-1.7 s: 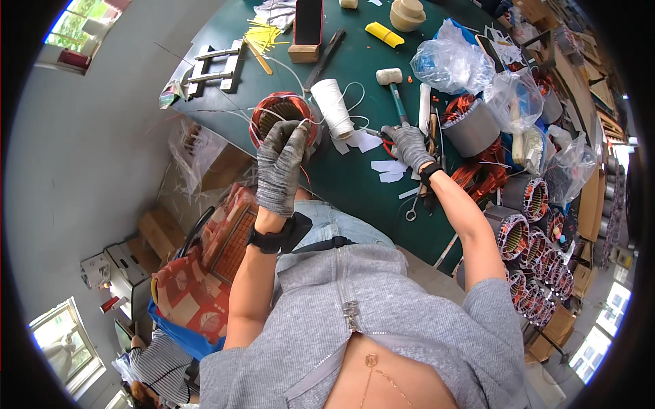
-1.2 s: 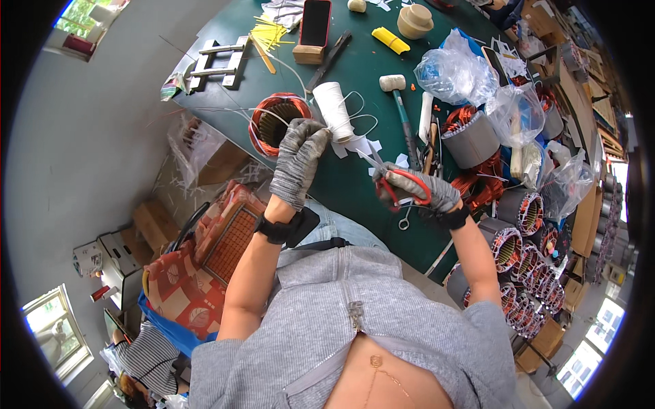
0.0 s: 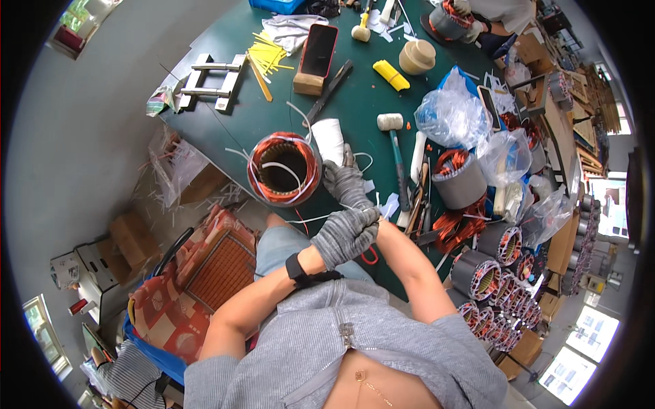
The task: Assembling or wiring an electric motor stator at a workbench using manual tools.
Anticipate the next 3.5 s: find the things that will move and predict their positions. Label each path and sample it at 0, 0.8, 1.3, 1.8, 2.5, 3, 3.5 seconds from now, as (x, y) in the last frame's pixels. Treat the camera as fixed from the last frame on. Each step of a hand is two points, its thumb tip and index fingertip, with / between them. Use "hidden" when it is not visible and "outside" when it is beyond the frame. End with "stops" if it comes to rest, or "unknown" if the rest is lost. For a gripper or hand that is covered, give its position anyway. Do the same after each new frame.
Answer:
white thread spool: (330, 143) (384, 83) stops
length of white string: (322, 217) (341, 198) (348, 230) (335, 243) (334, 258) (326, 261) (270, 262)
left hand: (371, 228)/(376, 218) (337, 207)/(340, 196) (328, 228)/(331, 212) (317, 257)/(322, 248) (327, 271)/(333, 261) (320, 277)/(328, 260) (112, 315)/(114, 306)
right hand: (327, 181)/(326, 161) (392, 103)/(395, 98) (382, 218)/(380, 215) (340, 249)/(332, 241) (340, 259)/(337, 252) (337, 252)/(330, 243) (464, 197)/(463, 192)

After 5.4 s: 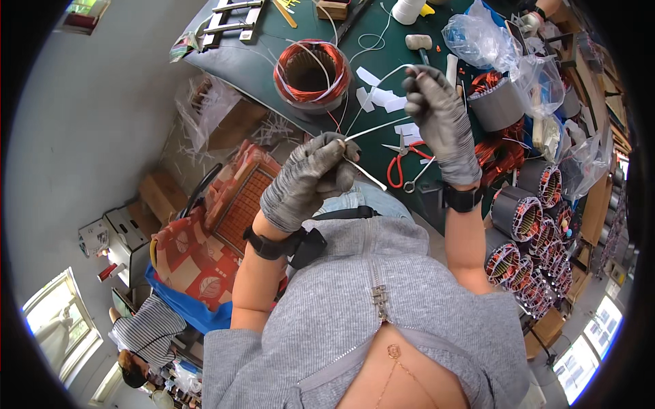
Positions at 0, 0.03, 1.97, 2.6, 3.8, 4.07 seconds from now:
length of white string: (377, 128) (375, 120) (340, 150) (240, 170) (256, 200) (242, 207)
red lighter: hidden hidden hidden hidden (270, 163) (257, 187)
left hand: (344, 149)/(359, 164) (337, 144)/(353, 158) (336, 161)/(339, 151) (89, 249)/(88, 220) (252, 212)/(254, 202) (240, 218)/(238, 210)
right hand: (437, 75)/(421, 69) (424, 86)/(416, 74) (355, 155)/(344, 155) (458, 147)/(463, 146) (260, 192)/(258, 187) (240, 178)/(270, 204)

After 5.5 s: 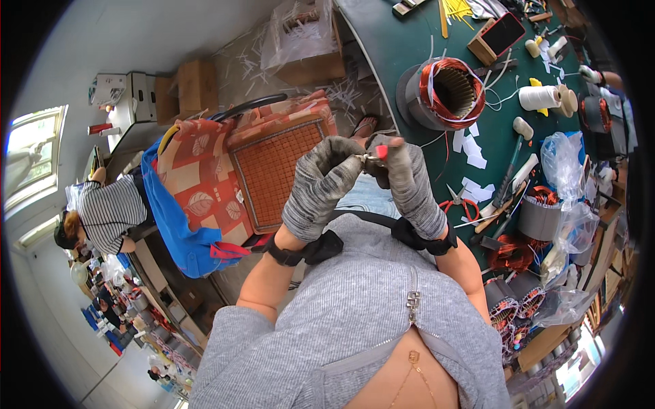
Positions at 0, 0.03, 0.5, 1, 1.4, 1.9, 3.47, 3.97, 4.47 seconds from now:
length of white string: (363, 157) (367, 156) outside outside outside (320, 94) hidden (381, 214) (423, 158)
red lighter: (380, 153) (380, 152) (533, 204) (478, 192) (464, 182) stops
right hand: (388, 137)/(367, 158) (396, 136)/(372, 158) (538, 214)/(513, 198) (476, 197)/(476, 195) (454, 227)/(464, 225) (340, 130)/(352, 125) unknown

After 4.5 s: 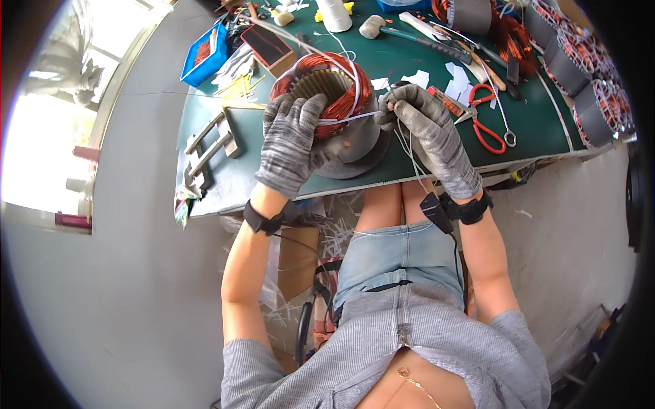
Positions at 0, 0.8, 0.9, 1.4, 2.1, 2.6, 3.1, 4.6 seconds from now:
length of white string: (411, 153) (374, 140) (371, 139) (352, 133) (453, 190) (381, 164) (364, 205) (375, 163)
left hand: (338, 136)/(324, 99) (335, 115)/(328, 97) (334, 116)/(329, 98) (333, 119)/(301, 60) (336, 116)/(339, 96) (349, 109)/(341, 89) (326, 152)/(333, 144) (365, 179)/(361, 165)
right hand: (401, 105)/(389, 103) (360, 147)/(357, 142) (352, 143)/(350, 137) (348, 141)/(353, 113) (569, 319)/(572, 316) (369, 131)/(377, 110) (483, 197)/(484, 184) (396, 177)/(392, 156)

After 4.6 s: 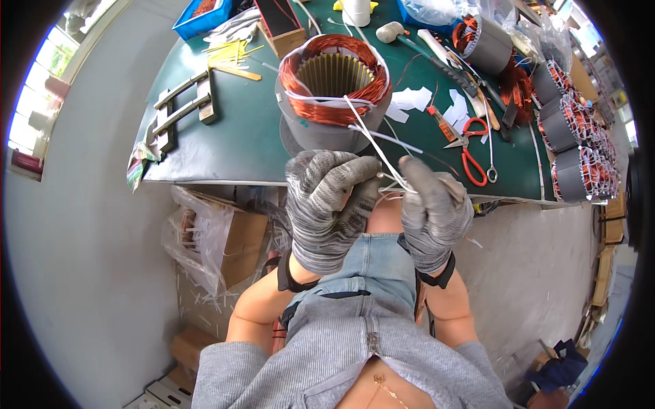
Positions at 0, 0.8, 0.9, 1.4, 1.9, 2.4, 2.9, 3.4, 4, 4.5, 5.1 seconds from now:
red-handled scissors: (469, 146) (469, 146) (469, 146) (469, 146) (469, 146) (469, 146) (469, 146) (469, 146) (469, 146) (454, 128) (391, 269)
length of white string: (387, 167) (378, 181) (376, 179) (330, 173) (337, 176) stops
grey work glove: hidden hidden hidden hidden hidden hidden (395, 246) (515, 159) (499, 150) stops
left hand: (366, 180)/(371, 165) (373, 207)/(374, 189) (371, 204)/(369, 188) (330, 177)/(334, 173) (277, 185)/(319, 167) (292, 226)/(341, 199) (409, 250)/(427, 223) (179, 211)/(207, 140) (116, 329)/(58, 260) (135, 349)/(48, 272) unknown
right hand: (398, 186)/(405, 164) (393, 212)/(381, 200) (388, 211)/(378, 193) (422, 220)/(417, 221) (455, 193)/(444, 189) (461, 217)/(468, 201) (441, 217)/(433, 212) (560, 169)/(562, 161) (478, 155)/(486, 145) (489, 180)/(492, 169) (457, 234)/(420, 216)

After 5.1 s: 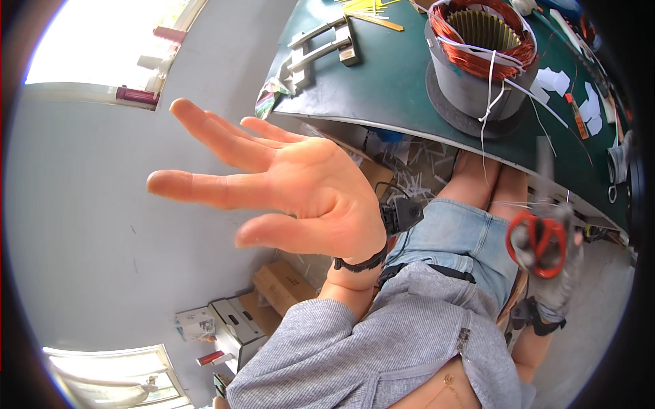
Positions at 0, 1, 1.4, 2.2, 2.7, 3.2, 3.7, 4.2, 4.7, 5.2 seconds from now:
red-handled scissors: (539, 225) (473, 231) (476, 231) (479, 232) (485, 227) (469, 241) stops
right hand: (575, 238)/(548, 205) (467, 258)/(473, 206) (469, 255)/(477, 202) (468, 256)/(482, 202) (473, 245)/(486, 196) (461, 265)/(472, 213) (464, 273)/(465, 225) (460, 268)/(463, 221) (466, 267)/(461, 225) (461, 264)/(462, 223)

